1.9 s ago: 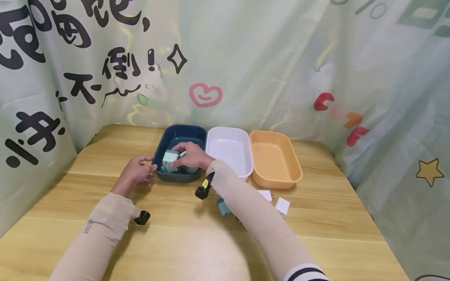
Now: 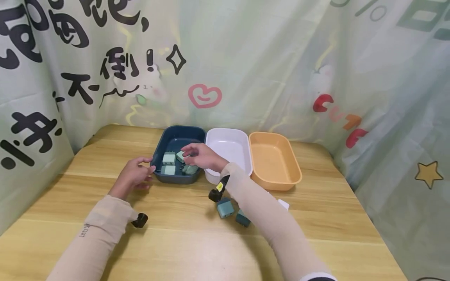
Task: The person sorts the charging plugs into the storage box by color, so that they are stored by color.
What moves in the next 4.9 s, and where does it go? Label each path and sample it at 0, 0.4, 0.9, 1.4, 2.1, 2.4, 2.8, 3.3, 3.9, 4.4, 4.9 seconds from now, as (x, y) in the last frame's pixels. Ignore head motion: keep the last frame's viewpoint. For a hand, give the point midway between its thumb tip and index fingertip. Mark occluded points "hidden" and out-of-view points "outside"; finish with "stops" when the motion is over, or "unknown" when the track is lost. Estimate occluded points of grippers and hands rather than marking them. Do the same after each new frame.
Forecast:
blue charging plug: (243, 219) (243, 219) (243, 219) (243, 219) (244, 218) (243, 217) (245, 205) (243, 186) (235, 166) (228, 156) (223, 151)
right hand: (185, 155) (204, 165) (235, 188) (251, 207) (248, 221) (247, 221) (249, 208) (247, 187) (238, 168) (233, 157) (229, 151)

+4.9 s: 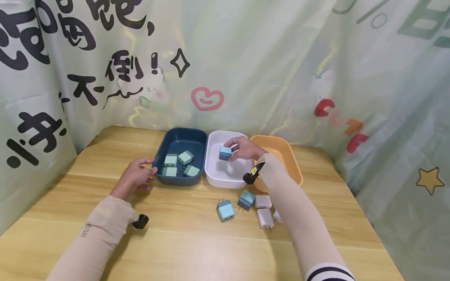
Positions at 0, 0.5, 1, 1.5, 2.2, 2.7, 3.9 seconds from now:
blue charging plug: (225, 153) (224, 151) (214, 167) stops
right hand: (230, 154) (229, 152) (229, 152) (236, 148) (250, 167) (255, 191) (249, 200)

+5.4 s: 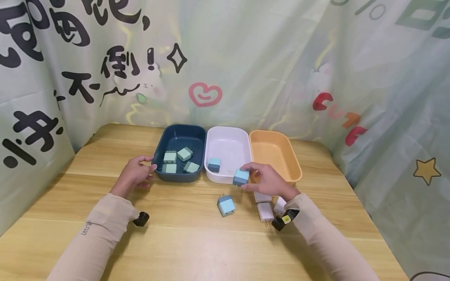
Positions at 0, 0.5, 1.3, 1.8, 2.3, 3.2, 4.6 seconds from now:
blue charging plug: (241, 177) (239, 164) (234, 151) (232, 150) (229, 148) (229, 155) (229, 155)
right hand: (244, 180) (243, 167) (238, 153) (236, 150) (234, 149) (237, 150) (233, 198)

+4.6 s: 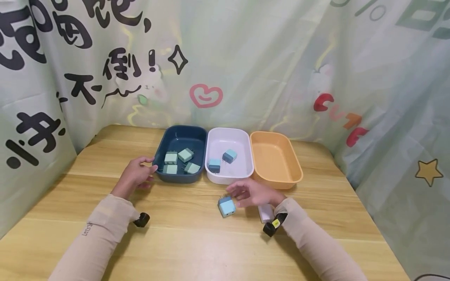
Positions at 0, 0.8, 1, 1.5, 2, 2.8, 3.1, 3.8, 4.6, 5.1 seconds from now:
blue charging plug: (226, 206) (226, 207) (226, 205) (228, 199) (228, 190) (229, 173) (230, 167) (227, 159) (222, 151) (220, 151)
right hand: (234, 199) (231, 208) (231, 207) (232, 200) (232, 192) (234, 174) (234, 168) (231, 159) (226, 152) (223, 150)

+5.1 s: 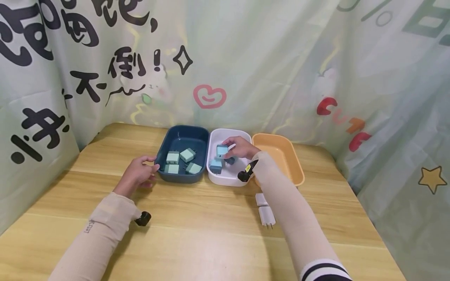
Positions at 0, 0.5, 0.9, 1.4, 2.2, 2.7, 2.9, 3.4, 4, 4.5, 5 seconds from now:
white charging plug: (282, 212) (282, 212) (282, 212) (282, 212) (282, 212) (283, 210) (283, 210) (284, 205) (287, 196) (287, 185) (284, 172)
right hand: (226, 151) (224, 150) (228, 150) (245, 153) (286, 191) (288, 212) (286, 213) (288, 208) (291, 198) (292, 187) (289, 174)

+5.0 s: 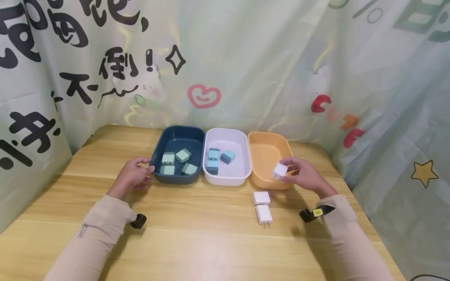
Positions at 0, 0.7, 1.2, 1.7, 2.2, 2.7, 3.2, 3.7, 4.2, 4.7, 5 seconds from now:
white charging plug: (280, 171) (274, 160) (269, 153) (265, 150) (263, 150) (265, 161) stops
right hand: (285, 172) (279, 162) (274, 155) (270, 151) (269, 151) (272, 152) (277, 156) (282, 164) (272, 195) (269, 211) (266, 219)

